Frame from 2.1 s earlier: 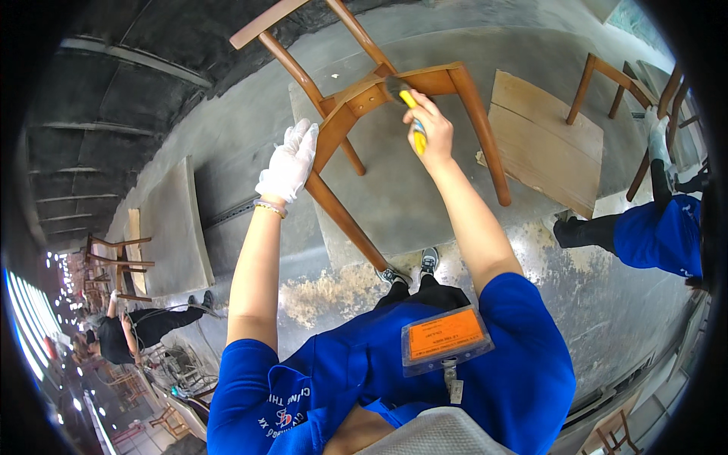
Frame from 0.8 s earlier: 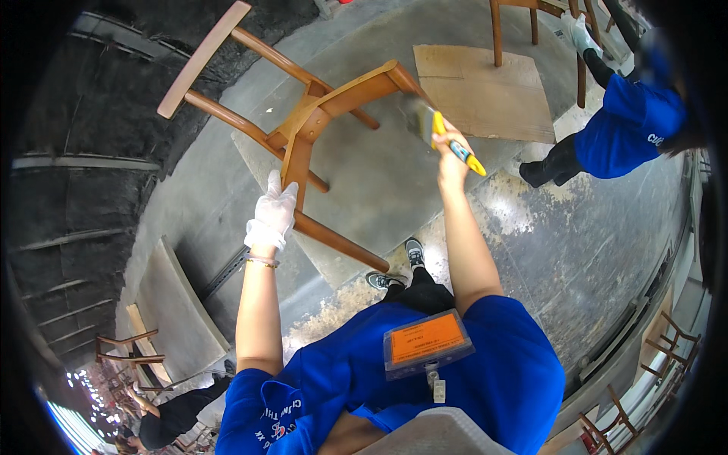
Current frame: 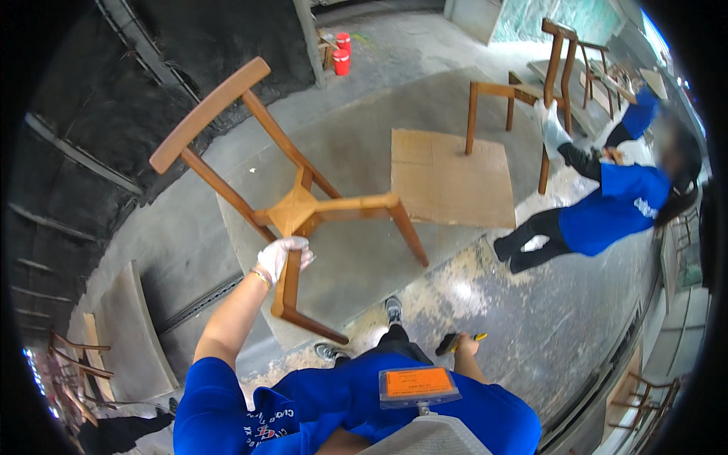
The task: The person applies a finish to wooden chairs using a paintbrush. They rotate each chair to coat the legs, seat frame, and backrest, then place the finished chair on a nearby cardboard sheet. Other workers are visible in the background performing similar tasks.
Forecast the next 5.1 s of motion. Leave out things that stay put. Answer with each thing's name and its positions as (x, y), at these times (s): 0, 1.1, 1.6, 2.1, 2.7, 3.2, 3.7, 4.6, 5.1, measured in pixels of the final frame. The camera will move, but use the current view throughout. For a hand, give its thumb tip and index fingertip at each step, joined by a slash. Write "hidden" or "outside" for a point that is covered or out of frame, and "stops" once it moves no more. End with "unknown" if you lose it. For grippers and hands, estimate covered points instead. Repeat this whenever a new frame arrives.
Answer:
wooden chair frame: (293, 210) (309, 234) (310, 235) (310, 235) (310, 235) (310, 235) (310, 235) (303, 223) (302, 222)
yellow-handled paintbrush: (460, 341) (492, 322) (457, 275) (437, 327) (459, 345) (506, 388) (499, 373) (482, 237) (452, 198)
left hand: (302, 244)/(303, 246) (329, 236)/(330, 240) (276, 283)/(252, 286) (281, 325)/(261, 316) (309, 368)/(298, 357) (299, 351)/(288, 335) (296, 317)/(271, 297) (242, 251)/(248, 252) (235, 245)/(238, 242)
right hand: (464, 333)/(463, 336) (491, 316)/(492, 317) (456, 279)/(456, 277) (417, 335)/(418, 323) (446, 364)/(449, 350) (489, 407)/(489, 401) (483, 385)/(491, 370) (479, 218)/(487, 226) (462, 183)/(454, 188)

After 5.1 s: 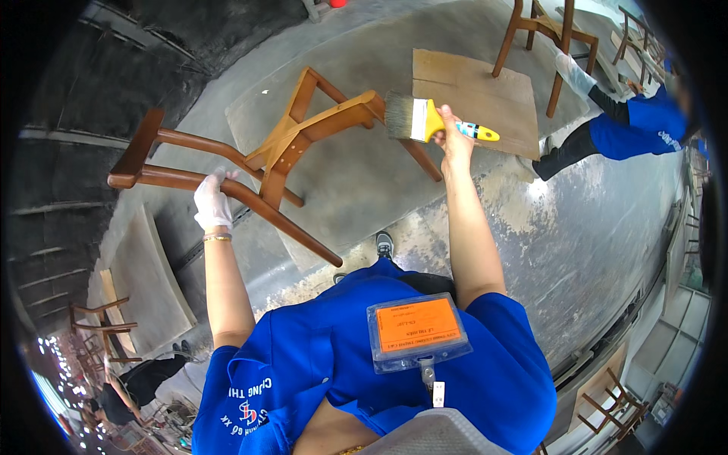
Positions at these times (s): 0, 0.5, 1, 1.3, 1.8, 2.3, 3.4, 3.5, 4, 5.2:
wooden chair frame: (284, 146) (286, 145) (284, 145) (284, 148) (282, 148) (280, 145) (289, 146) (289, 145) (306, 137) (322, 137)
yellow-handled paintbrush: (438, 122) (454, 173) (453, 176) (429, 124) (403, 129) (347, 145) (375, 249) (366, 240) (374, 251) (369, 217)
left hand: (220, 173)/(224, 171) (220, 171)/(220, 175) (218, 173)/(221, 173) (217, 172)/(220, 171) (223, 171)/(231, 168) (230, 169)/(239, 166) (211, 158)/(218, 149) (205, 157)/(214, 149) (224, 148)/(232, 140) (204, 120)/(212, 115)
right hand: (448, 106)/(442, 112) (457, 161)/(455, 161) (456, 157)/(452, 156) (437, 136)/(435, 129) (398, 144)/(394, 138) (346, 154)/(336, 153) (368, 238)/(372, 233) (360, 237)/(363, 231) (372, 241)/(375, 237) (367, 213)/(373, 210)

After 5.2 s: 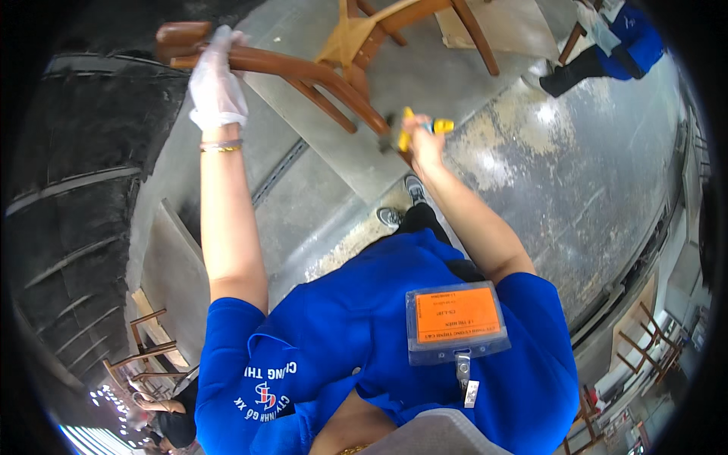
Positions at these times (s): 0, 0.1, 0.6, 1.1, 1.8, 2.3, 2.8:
wooden chair frame: (353, 43) (356, 40) (368, 39) (379, 27) (395, 4) outside (436, 1)
yellow-handled paintbrush: (412, 130) (401, 103) (431, 152) (524, 178) (582, 118) (572, 56) outside
left hand: (224, 35)/(229, 36) (222, 33)/(231, 33) (232, 25)/(241, 25) (265, 15)/(274, 16) outside/(291, 2) outside (500, 7)/outside
right hand: (408, 125)/(415, 121) (400, 118)/(407, 113) (427, 146)/(430, 143) (522, 169)/(528, 172) (583, 117)/(586, 116) (577, 55)/(575, 52) (560, 6)/(560, 2)

